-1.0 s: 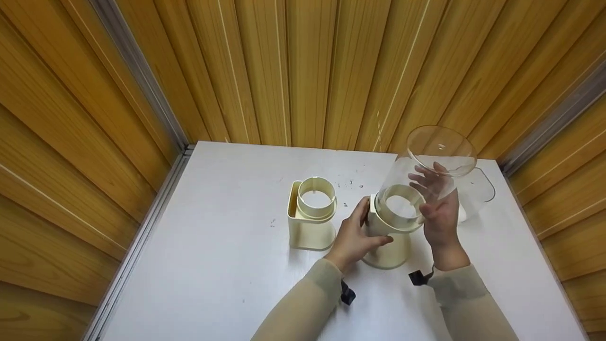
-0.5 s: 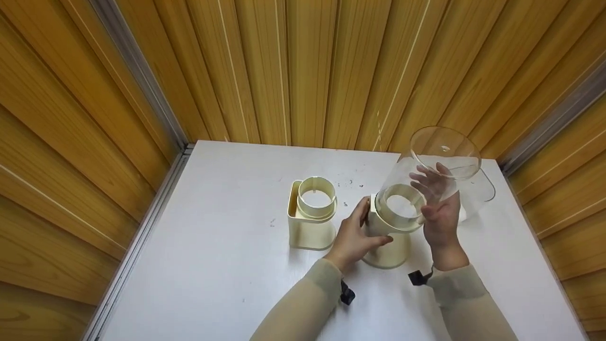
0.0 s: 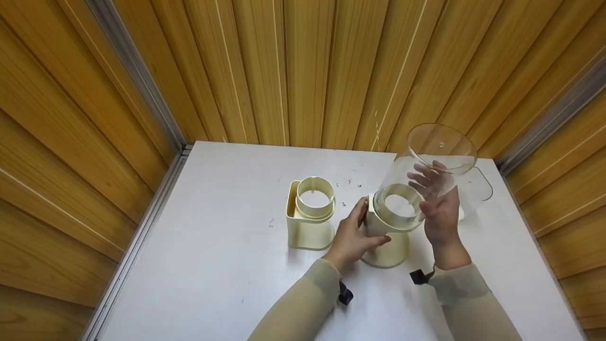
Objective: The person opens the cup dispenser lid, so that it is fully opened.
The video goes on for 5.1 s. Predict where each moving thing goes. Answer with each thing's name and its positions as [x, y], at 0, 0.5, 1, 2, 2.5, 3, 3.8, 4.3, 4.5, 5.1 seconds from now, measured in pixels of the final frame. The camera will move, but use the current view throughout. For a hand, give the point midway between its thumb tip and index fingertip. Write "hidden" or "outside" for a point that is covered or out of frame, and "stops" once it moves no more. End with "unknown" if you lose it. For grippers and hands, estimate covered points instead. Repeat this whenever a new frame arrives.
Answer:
clear cylindrical dispenser lid: [423, 176] [424, 173] [421, 172] [420, 170] [420, 170] [441, 160] [461, 131] [441, 136] [432, 138] [411, 152]
right hand: [430, 183] [433, 178] [431, 172] [429, 170] [427, 171] [446, 163] [467, 136] [449, 139] [441, 141] [421, 152]

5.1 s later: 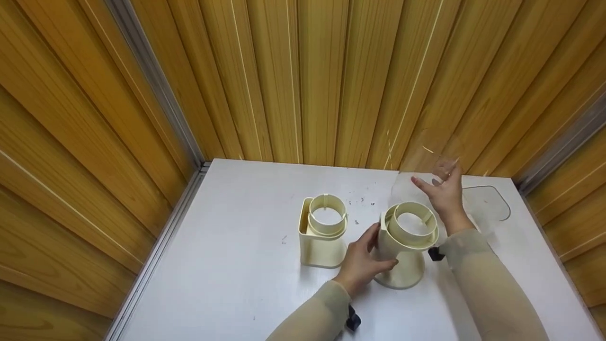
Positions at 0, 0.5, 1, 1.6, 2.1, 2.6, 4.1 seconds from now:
clear cylindrical dispenser lid: [424, 170] [416, 179] [414, 184] stops
right hand: [434, 170] [429, 174] [424, 181] [423, 188] unknown

